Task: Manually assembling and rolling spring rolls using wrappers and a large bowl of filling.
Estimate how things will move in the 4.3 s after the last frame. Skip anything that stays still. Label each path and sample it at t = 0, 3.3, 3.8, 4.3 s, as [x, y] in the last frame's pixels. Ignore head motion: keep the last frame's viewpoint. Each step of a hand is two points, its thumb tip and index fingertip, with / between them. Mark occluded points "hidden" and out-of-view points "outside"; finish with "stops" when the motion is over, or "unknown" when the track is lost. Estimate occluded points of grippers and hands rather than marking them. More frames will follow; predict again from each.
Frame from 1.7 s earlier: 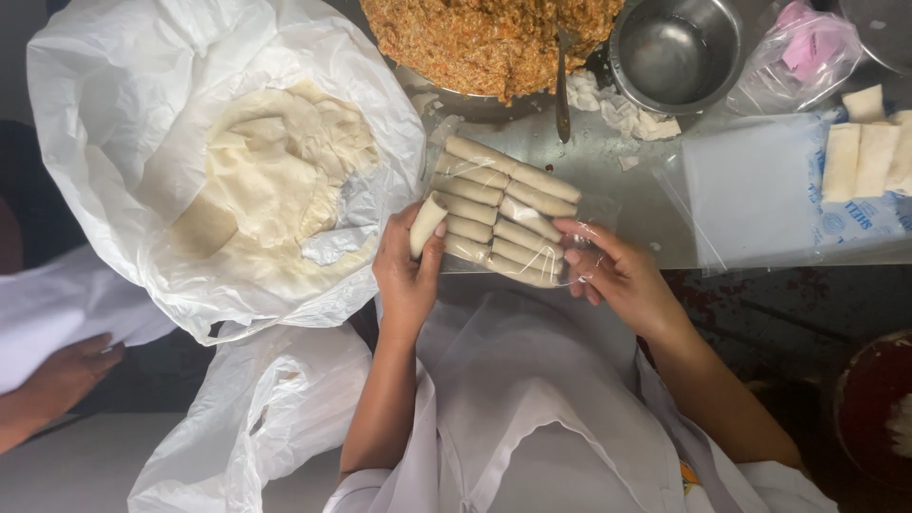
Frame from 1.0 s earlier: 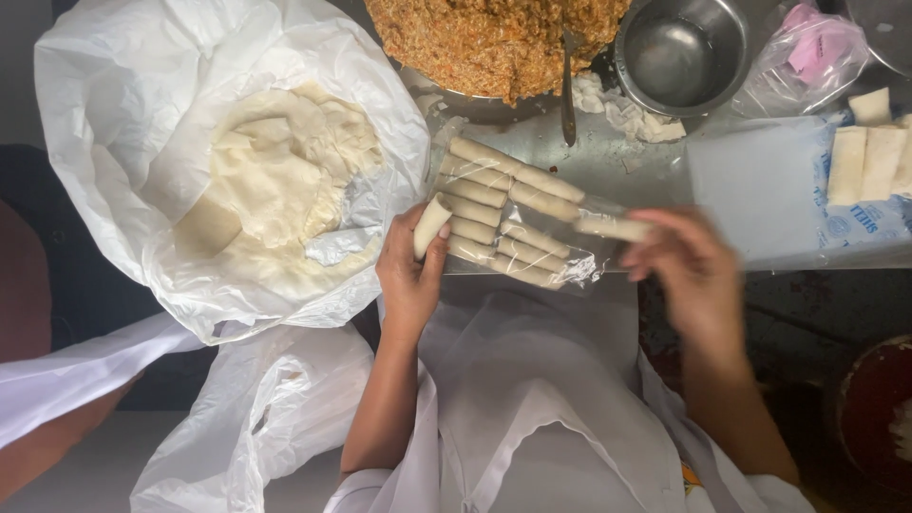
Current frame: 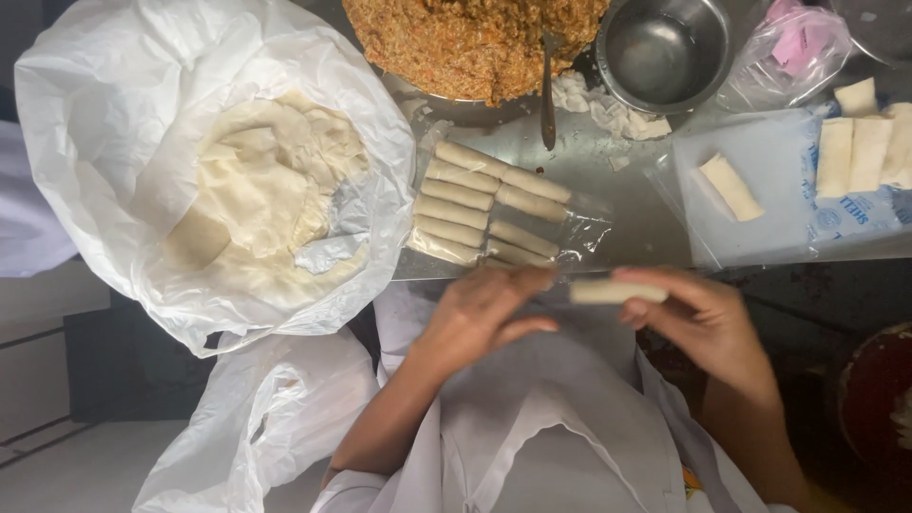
left hand: [552, 316]/[548, 272] [452, 211]/[462, 192] [449, 203]/[453, 182] [464, 211]/[471, 201]
right hand: [633, 306]/[622, 270] outside unknown

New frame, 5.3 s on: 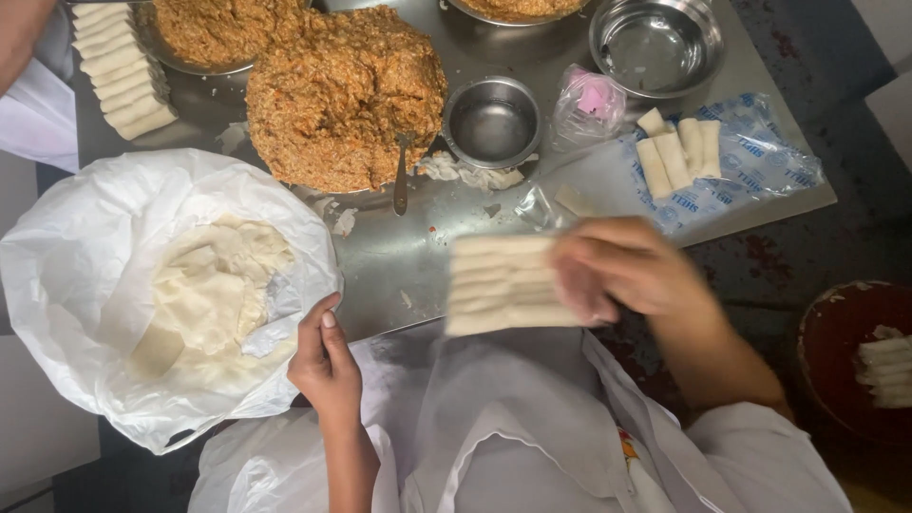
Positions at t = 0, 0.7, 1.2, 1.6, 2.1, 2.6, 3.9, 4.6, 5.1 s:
clear plastic pack of spring rolls: [516, 284] [433, 268] [433, 268] [429, 271] [435, 268] [525, 283] outside hidden hidden
small pink label: hidden hidden [547, 199] [495, 254] [459, 255] [552, 276] outside hidden hidden
left hand: [323, 320]/[332, 301] [326, 321]/[334, 301] [536, 286]/[520, 265] [504, 287]/[503, 290] [450, 287]/[445, 292] [358, 293]/[367, 279] [368, 269]/[365, 255] [153, 362]/[128, 330] [196, 307]/[194, 308]
right hand: [584, 255]/[551, 262] [602, 109]/[597, 115] [570, 194]/[566, 186] [513, 238]/[504, 240] [515, 224]/[496, 224] [576, 270]/[547, 268] [652, 368]/[636, 366] unknown

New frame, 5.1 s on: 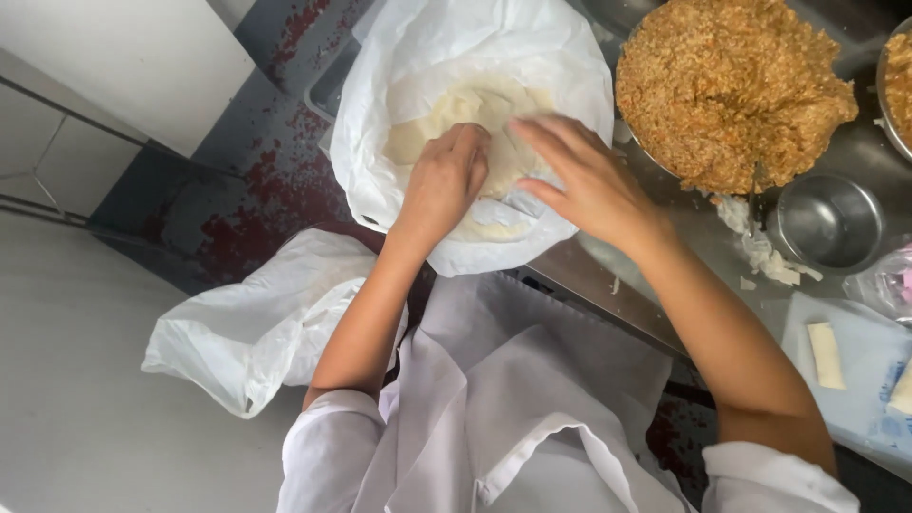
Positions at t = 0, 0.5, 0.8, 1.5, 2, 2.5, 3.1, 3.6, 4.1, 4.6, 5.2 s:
thin round spring roll wrapper: [492, 131] [469, 147] [555, 153] [673, 275] [653, 261] [670, 257] [665, 267] [662, 265] [662, 257] [671, 251] [677, 249]
metal fork: [753, 198] [753, 198] [753, 198] [753, 198] [753, 198] [753, 198] [846, 103] [828, 243] [756, 291] [785, 145] hidden
dollop of orange filling: hidden hidden hidden hidden hidden hidden hidden [701, 231] [658, 291] hidden hidden
left hand: [480, 146]/[478, 145] [445, 134]/[439, 117] [546, 159]/[532, 81] [645, 225]/[655, 203] [612, 313]/[642, 305] [622, 317]/[653, 309] [629, 321]/[645, 318] [610, 302]/[621, 314] [618, 303]/[621, 314] [643, 279]/[662, 275] [663, 292]/[663, 290]
right hand: [524, 184]/[509, 132] [491, 132]/[485, 123] [586, 122]/[588, 103] [754, 247]/[774, 229] [637, 267]/[644, 215] [695, 224]/[710, 209] [829, 97]/[808, 102] [788, 238]/[768, 239] [737, 287]/[713, 288] [784, 159]/[780, 155] [675, 303]/[674, 293]

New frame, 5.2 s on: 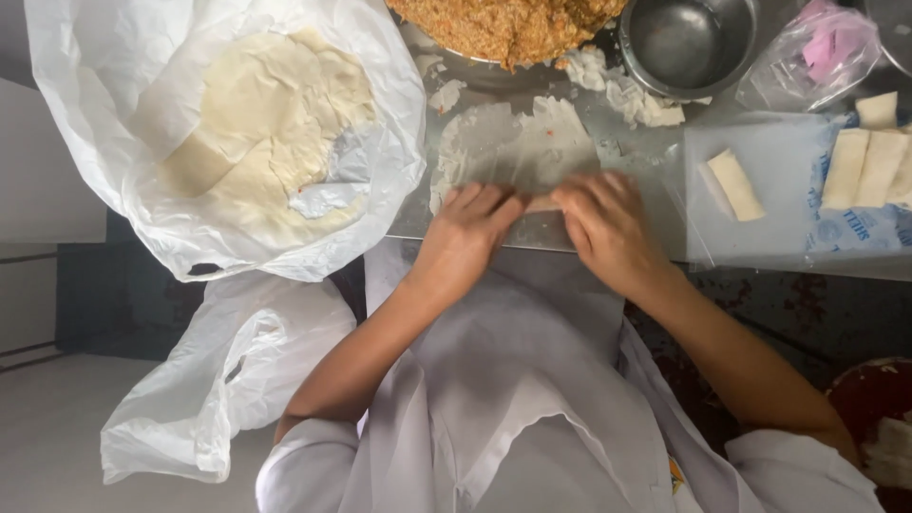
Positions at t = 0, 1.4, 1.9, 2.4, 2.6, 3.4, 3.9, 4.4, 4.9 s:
thin round spring roll wrapper: [519, 164] [511, 165] [514, 163] [513, 155] [512, 157] [523, 156] [520, 141] [531, 136] [525, 125]
left hand: [523, 219]/[525, 215] [518, 215]/[521, 197] [519, 218]/[528, 201] [509, 211]/[526, 199] [519, 219]/[528, 200] [514, 187]/[524, 182] [509, 177]/[517, 155] [504, 151]/[506, 138] [499, 137]/[502, 120]
right hand: [555, 216]/[550, 204] [589, 154]/[557, 141] [563, 146]/[531, 125] [576, 161]/[576, 84] [530, 177]/[513, 114] [543, 179]/[525, 178] [539, 167]/[517, 149] [533, 150]/[529, 136] [531, 135]/[522, 106]

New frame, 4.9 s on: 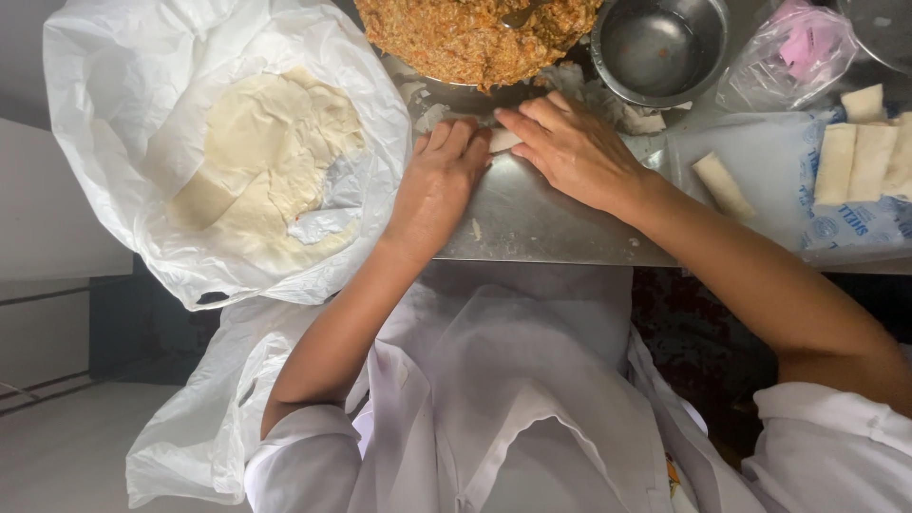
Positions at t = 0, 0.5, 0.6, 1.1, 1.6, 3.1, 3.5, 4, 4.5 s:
thin round spring roll wrapper: [502, 140] [498, 148] [509, 176] [744, 153] hidden [805, 183] stops
bunch of torn wrappers: hidden hidden [272, 150] [272, 150] [187, 142] [443, 200] [451, 208] [438, 196] [482, 199]
left hand: [485, 151]/[486, 135] [495, 165]/[490, 138] [496, 195]/[504, 157] [358, 159]/[356, 146] [126, 144]/[135, 147] [419, 227]/[446, 187] [437, 191]/[438, 171] [375, 167]/[385, 142] [473, 196]/[464, 183]
right hand: [517, 147]/[505, 120] [511, 157]/[507, 137] [528, 170]/[507, 150] [751, 181]/[748, 165] [740, 173]/[730, 148] [493, 206]/[495, 199] [554, 185]/[508, 155] [507, 181]/[500, 166] [503, 179]/[493, 164]

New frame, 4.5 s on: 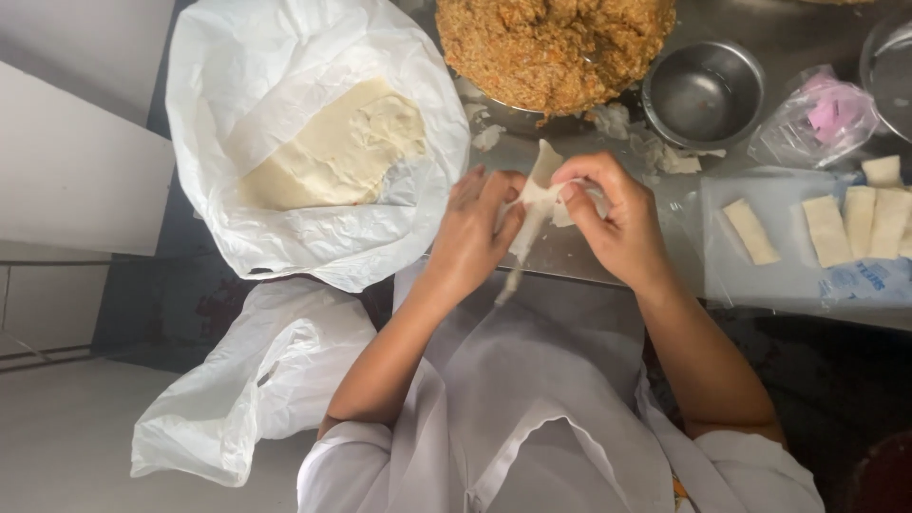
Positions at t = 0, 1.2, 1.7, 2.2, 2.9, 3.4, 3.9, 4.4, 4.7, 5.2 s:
bunch of torn wrappers: [539, 202] [494, 188] [411, 172] [308, 134] [285, 166] [181, 180] [290, 119] [329, 153] [316, 161] hidden
large white plastic bag of wrappers: [318, 140] [318, 140] [318, 140] [318, 140] [318, 140] [318, 140] [309, 145] [280, 151] [270, 155] [222, 217]
crumpled white plastic bag: [254, 378] [254, 378] [254, 378] [254, 378] [254, 378] [254, 378] [254, 378] [254, 378] [254, 378] [237, 385]
left hand: [524, 203]/[519, 190] [472, 200]/[462, 169] [327, 212]/[316, 176] [260, 181]/[248, 147] [219, 155]/[216, 144] [117, 169]/[131, 161] [214, 127]/[145, 84] [129, 107]/[115, 88] [139, 155]/[111, 129] [157, 395]/[174, 423]
right hand: [560, 187]/[553, 172] [525, 204]/[518, 165] [473, 130]/[452, 115] [343, 84]/[318, 41] [323, 137]/[298, 128] [344, 105]/[311, 87] [296, 48]/[295, 52] [315, 87]/[293, 86] [319, 94]/[296, 72] [163, 241]/[138, 228]

